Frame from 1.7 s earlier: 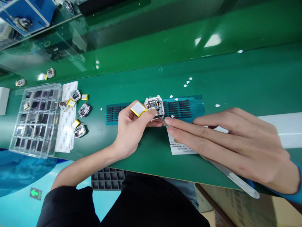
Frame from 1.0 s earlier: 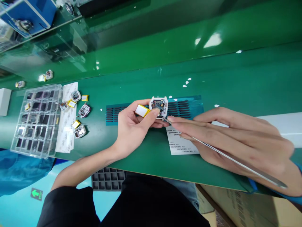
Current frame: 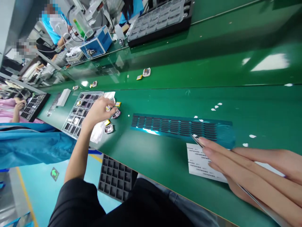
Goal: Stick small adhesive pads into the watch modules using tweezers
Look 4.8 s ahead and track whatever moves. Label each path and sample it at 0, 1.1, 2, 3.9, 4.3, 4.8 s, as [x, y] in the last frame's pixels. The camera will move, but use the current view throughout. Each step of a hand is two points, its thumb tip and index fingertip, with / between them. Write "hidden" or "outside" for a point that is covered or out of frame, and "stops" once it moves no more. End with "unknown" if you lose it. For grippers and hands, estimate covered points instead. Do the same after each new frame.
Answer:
purple watch module with yellow battery: [116, 113] [197, 142] [191, 147] [184, 134] [183, 140] [181, 149]
metal tweezers: [234, 181] [228, 160] hidden hidden [218, 169] [203, 176]
left hand: [116, 107]/[115, 108] [205, 141]/[201, 141] [198, 155]/[209, 148] [185, 137]/[187, 128] [188, 141]/[184, 135] [191, 150]/[182, 145]
right hand: [222, 172]/[200, 157] [205, 149]/[205, 140] unknown

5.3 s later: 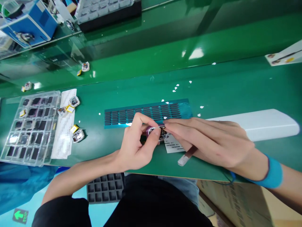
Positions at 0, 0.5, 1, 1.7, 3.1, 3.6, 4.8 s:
purple watch module with yellow battery: [156, 132] [157, 134] [160, 133] [185, 167] [163, 129] [168, 130] [167, 132]
metal tweezers: [188, 154] [207, 151] [199, 123] hidden [235, 91] [211, 104] [205, 108]
left hand: [161, 129]/[155, 129] [163, 132]/[156, 133] [167, 137]/[163, 132] [187, 167]/[177, 164] [170, 133]/[173, 124] [175, 140]/[176, 119] [167, 135]/[174, 125]
right hand: [178, 133]/[160, 125] [179, 130]/[168, 131] [163, 129]/[163, 132] unknown

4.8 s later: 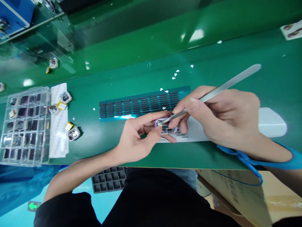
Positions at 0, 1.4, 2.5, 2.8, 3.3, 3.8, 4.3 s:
purple watch module with yellow battery: [166, 125] [205, 128] [199, 127] hidden hidden hidden hidden
metal tweezers: [211, 95] [207, 78] [232, 74] [242, 90] [198, 139] [191, 140] [187, 141]
left hand: [166, 128]/[174, 116] [166, 116]/[170, 115] [175, 129]/[174, 128] [130, 80]/[133, 92] [147, 96]/[140, 101] [149, 99]/[138, 108] [153, 98]/[143, 103]
right hand: [181, 100]/[178, 121] [201, 77]/[192, 92] [202, 76]/[187, 74] [205, 87]/[203, 70] [180, 121]/[163, 122] [179, 123]/[156, 129] [177, 127]/[157, 129]

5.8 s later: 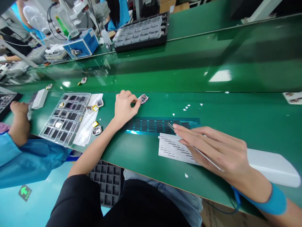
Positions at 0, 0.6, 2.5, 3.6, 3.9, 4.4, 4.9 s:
purple watch module with yellow battery: [143, 99] [124, 93] stops
white watch module with yellow battery: [100, 103] [99, 104] [159, 122] [167, 134] [165, 137] [165, 138] [164, 135]
metal tweezers: [196, 148] [195, 152] hidden [180, 145] [186, 142] [187, 147] [218, 131]
left hand: [139, 101]/[137, 104] [102, 107]/[103, 102] [165, 125]/[169, 113] [163, 132]/[176, 131] [167, 137]/[176, 137] [171, 140]/[172, 139] [169, 136]/[173, 132]
right hand: [182, 136]/[179, 127] [183, 134]/[176, 134] [204, 175]/[185, 165] [177, 137]/[170, 135] [183, 133]/[175, 135] [187, 136]/[174, 136] [213, 119]/[204, 100]

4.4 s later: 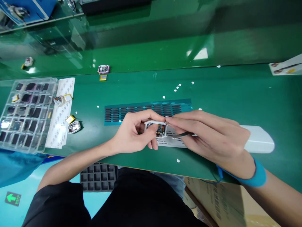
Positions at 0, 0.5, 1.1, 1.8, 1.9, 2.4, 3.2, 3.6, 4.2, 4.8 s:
white watch module with yellow battery: [156, 129] [155, 124] [156, 127] [155, 127] [155, 126] [155, 125] [159, 129] [160, 128] [169, 144] [169, 143]
metal tweezers: [182, 134] [218, 112] [179, 140] [177, 147] [177, 148] [174, 139] [187, 132] [188, 132] [233, 106] [197, 117]
left hand: [163, 129]/[164, 128] [160, 124]/[164, 118] [162, 128]/[160, 118] [161, 129]/[159, 117] [161, 128]/[159, 117] [160, 126]/[156, 118] [161, 129]/[158, 130] [166, 131]/[165, 125] [164, 141]/[165, 144] [158, 138]/[162, 142]
right hand: [180, 121]/[167, 124] [210, 98]/[207, 71] [178, 125]/[164, 115] [175, 131]/[161, 129] [175, 133]/[162, 128] [178, 123]/[165, 116] [169, 126]/[157, 122] [166, 126]/[165, 126] [214, 103]/[201, 128] [183, 126]/[186, 138]

